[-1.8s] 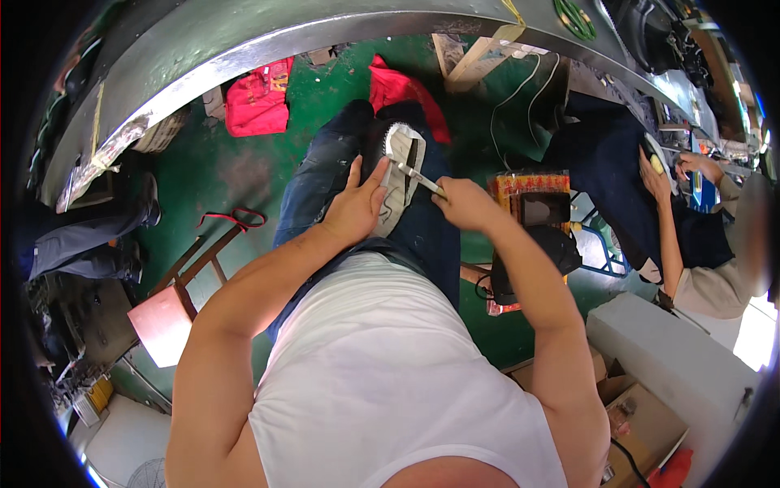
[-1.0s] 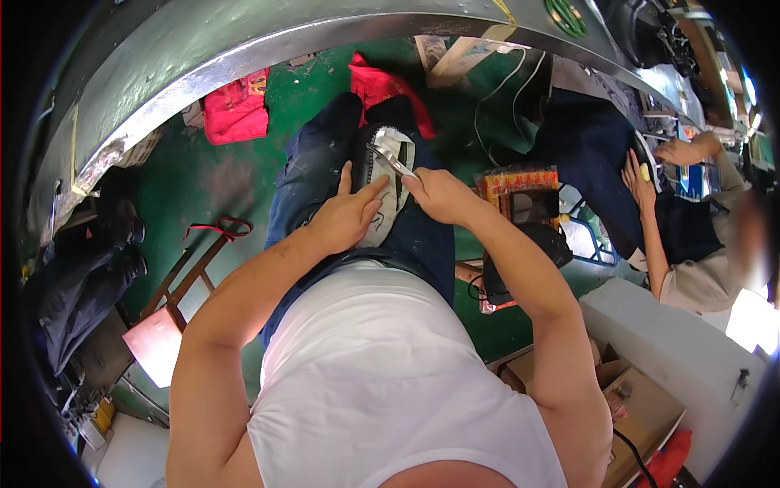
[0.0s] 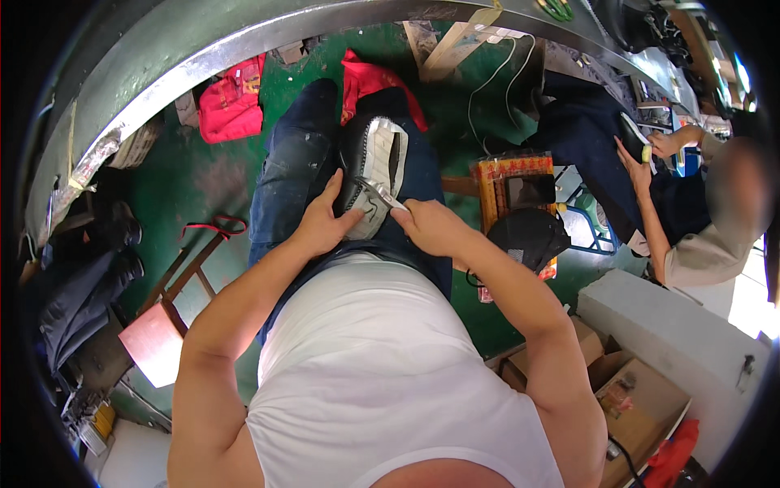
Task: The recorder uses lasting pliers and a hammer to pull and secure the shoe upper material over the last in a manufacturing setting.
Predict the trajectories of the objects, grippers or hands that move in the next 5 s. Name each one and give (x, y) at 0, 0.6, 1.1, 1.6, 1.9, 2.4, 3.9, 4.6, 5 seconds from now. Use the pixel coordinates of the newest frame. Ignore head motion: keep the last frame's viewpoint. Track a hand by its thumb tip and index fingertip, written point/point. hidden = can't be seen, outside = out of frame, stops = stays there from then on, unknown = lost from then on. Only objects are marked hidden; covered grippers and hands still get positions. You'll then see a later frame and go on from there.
metal lasting pliers: (386, 196) (440, 184) (416, 198) (406, 176) (418, 193) (414, 183) (405, 175) (399, 128) (391, 163)
black boot with white insole: (374, 174) (343, 138) (369, 170) (381, 173) (384, 174) (392, 174) (381, 162) (382, 167) (380, 170)
left hand: (360, 218)/(333, 167) (363, 121)/(349, 60) (347, 182)/(342, 170) (357, 181)/(353, 163) (362, 198)/(361, 179) (365, 190)/(366, 190) (372, 177)/(374, 134) (372, 175)/(384, 141) (376, 179)/(337, 137)
right hand: (396, 212)/(411, 217) (448, 183)/(431, 198) (425, 233)/(427, 230) (411, 200)/(408, 205) (434, 230)/(430, 221) (436, 209)/(457, 212) (397, 196)/(400, 206) (409, 140)/(425, 159) (400, 186)/(414, 186)

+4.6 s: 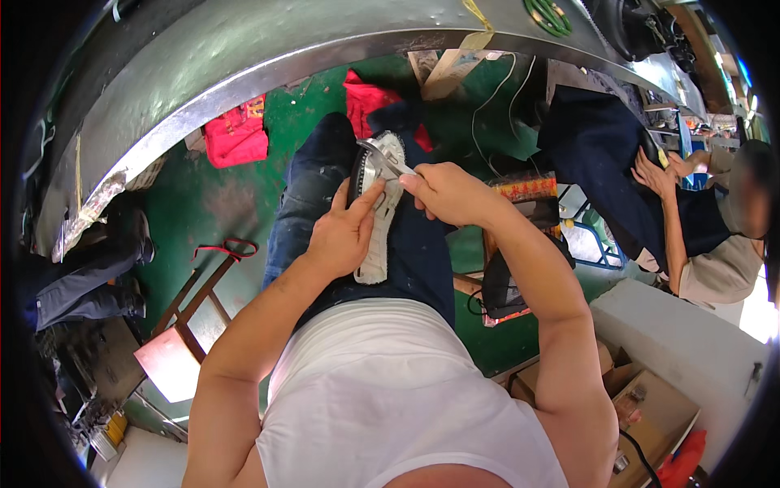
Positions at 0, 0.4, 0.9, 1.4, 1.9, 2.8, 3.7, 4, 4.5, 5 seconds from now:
metal lasting pliers: (394, 165) (388, 200) (382, 222) (421, 207) (400, 188) (411, 194) (428, 206) (430, 205) (428, 216) (392, 66)
black boot with white insole: (379, 205) (378, 205) (374, 203) (372, 204) (362, 200) (363, 197) (304, 130) (288, 61) (291, 37) outside
left hand: (370, 213)/(380, 178) (374, 215)/(335, 174) (368, 250)/(337, 190) (371, 258)/(339, 188) (365, 248)/(333, 186) (362, 240)/(334, 185) (210, 109)/(272, 79) (196, 62)/(278, 50) (217, 33)/(299, 20) outside
right hand: (403, 178)/(421, 195) (397, 224)/(413, 221) (394, 246)/(406, 245) (420, 229)/(419, 239) (408, 206)/(407, 224) (403, 219)/(408, 229) (436, 201)/(418, 223) (435, 202)/(422, 224) (422, 216)/(420, 233) (394, 89)/(418, 71)

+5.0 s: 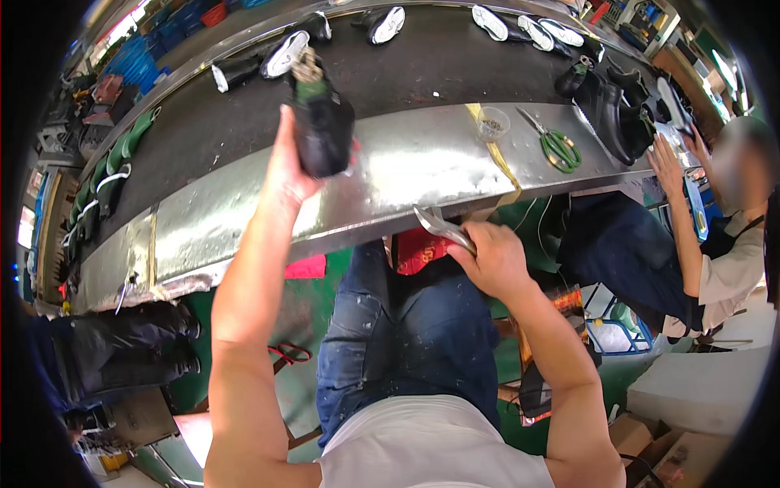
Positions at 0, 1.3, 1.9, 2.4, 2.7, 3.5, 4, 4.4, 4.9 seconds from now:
metal lasting pliers: (448, 231) (423, 186) (427, 175) (480, 324) (476, 338) (417, 344) (413, 346) (445, 354) (439, 275)
black boot with white insole: (322, 120) (341, 89) (341, 89) (341, 89) (341, 89) (341, 89) (341, 89) (341, 89) hidden
black boot with white insole: (383, 24) (392, 29) (303, 198) (428, 341) (425, 337) (387, 353) (388, 356) (385, 350) (422, 347)
left hand: (283, 104)/(338, 108) (392, 31)/(372, 47) (318, 287)/(312, 243) (416, 350)/(392, 324) (450, 305)/(438, 272) (378, 329)/(373, 299) (372, 334)/(371, 297) (372, 333)/(363, 299) (368, 355)/(393, 307)
right hand: (450, 250)/(467, 234) (438, 196)/(445, 171) (439, 190)/(452, 166) (474, 345)/(469, 336) (471, 363)/(468, 356) (421, 367)/(423, 359) (422, 366)/(425, 351) (444, 381)/(441, 369) (443, 304)/(422, 302)

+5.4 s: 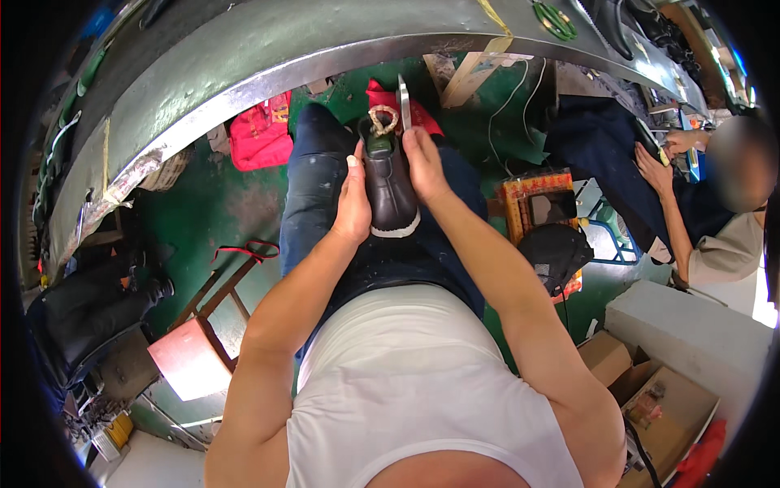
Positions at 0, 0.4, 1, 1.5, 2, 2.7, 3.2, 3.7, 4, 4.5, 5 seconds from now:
metal lasting pliers: (405, 110) (423, 128) (444, 148) (379, 185) (528, 121) (495, 201) (461, 225) (450, 160) (447, 224) (451, 220) (453, 218)
black boot with white insole: (389, 178) (405, 182) (411, 170) (400, 162) (425, 156) (397, 215) (413, 210) (423, 221) (418, 211) (425, 208) (429, 211)
left hand: (345, 154)/(369, 141) (371, 150)/(387, 149) (384, 135)/(408, 148) (380, 135)/(407, 145) (337, 140)/(331, 145) (434, 172)/(408, 152) (401, 195)/(390, 190) (410, 199)/(403, 196) (407, 193)/(398, 196) (402, 211)/(400, 203) (409, 228)/(408, 227)
right hand: (404, 132)/(397, 133) (429, 140)/(406, 145) (418, 192)/(441, 163) (402, 205)/(409, 167) (462, 158)/(492, 127) (470, 224)/(470, 203) (458, 241)/(446, 236) (456, 186)/(458, 180) (455, 234)/(441, 245) (466, 248)/(466, 240) (470, 242)/(484, 245)

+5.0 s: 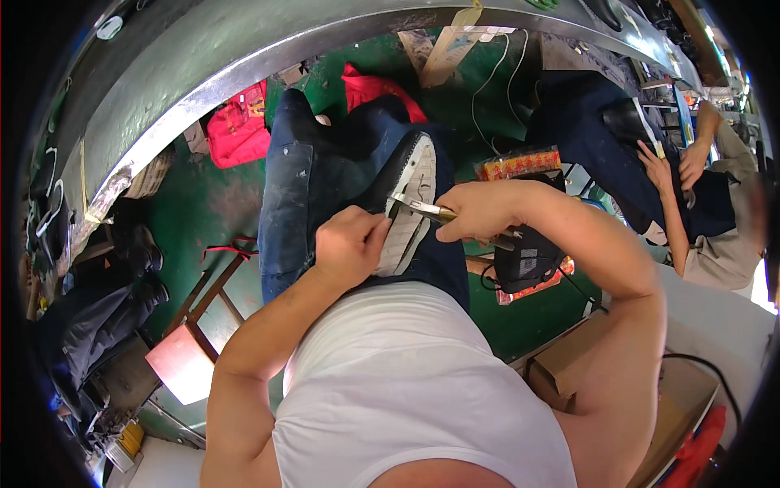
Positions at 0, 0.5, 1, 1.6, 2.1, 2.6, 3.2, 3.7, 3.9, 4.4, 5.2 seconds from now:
metal lasting pliers: (425, 209) (419, 214) (420, 213) (399, 203) (397, 155) (404, 162) (399, 223) (564, 126) (529, 130) (452, 236) (384, 219)
black boot with white insole: (401, 203) (389, 200) (389, 198) (379, 193) (391, 198) (389, 196) (386, 193) (336, 168) (378, 196) (366, 186) (368, 185)
left hand: (380, 222)/(379, 220) (375, 213)/(367, 176) (387, 218)/(363, 161) (364, 200)/(369, 159) (377, 202)/(391, 168) (382, 199)/(352, 160) (371, 235)/(353, 178) (261, 132)/(301, 110) (277, 189)/(353, 168) (370, 223)/(338, 186) (375, 231)/(344, 184)
right hand: (445, 234)/(462, 236) (435, 225)/(440, 212) (440, 227)/(435, 201) (392, 218)/(394, 232) (406, 174)/(422, 187) (413, 183)/(425, 194) (405, 235)/(420, 237) (584, 86)/(551, 95) (542, 110)/(516, 133) (455, 271)/(451, 258) (413, 237)/(408, 223)

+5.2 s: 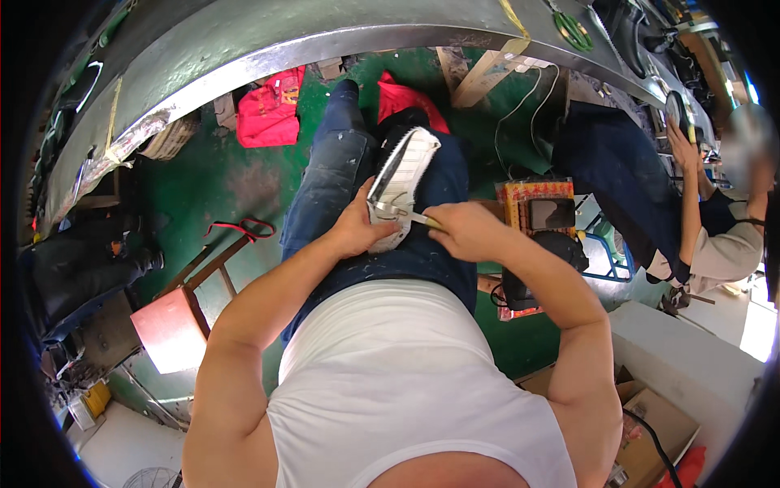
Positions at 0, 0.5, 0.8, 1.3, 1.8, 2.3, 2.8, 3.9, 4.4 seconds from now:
metal lasting pliers: (411, 216) (428, 199) (414, 196) (423, 200) (426, 179) (414, 145) (409, 179) (446, 151) (434, 157)
left hand: (397, 228)/(374, 179) (399, 224)/(366, 168) (354, 165)/(383, 175) (374, 166)/(375, 160) (392, 184)/(391, 151) (396, 188)/(401, 155) (383, 196)/(366, 171) (387, 238)/(377, 152) (408, 238)/(366, 155)
right hand: (435, 237)/(432, 223) (452, 222)/(454, 209) (432, 217)/(435, 208) (442, 222)/(442, 202) (438, 196)/(446, 184) (422, 164)/(436, 169) (420, 196)/(432, 199) (429, 176)/(426, 162) (409, 199)/(407, 171)

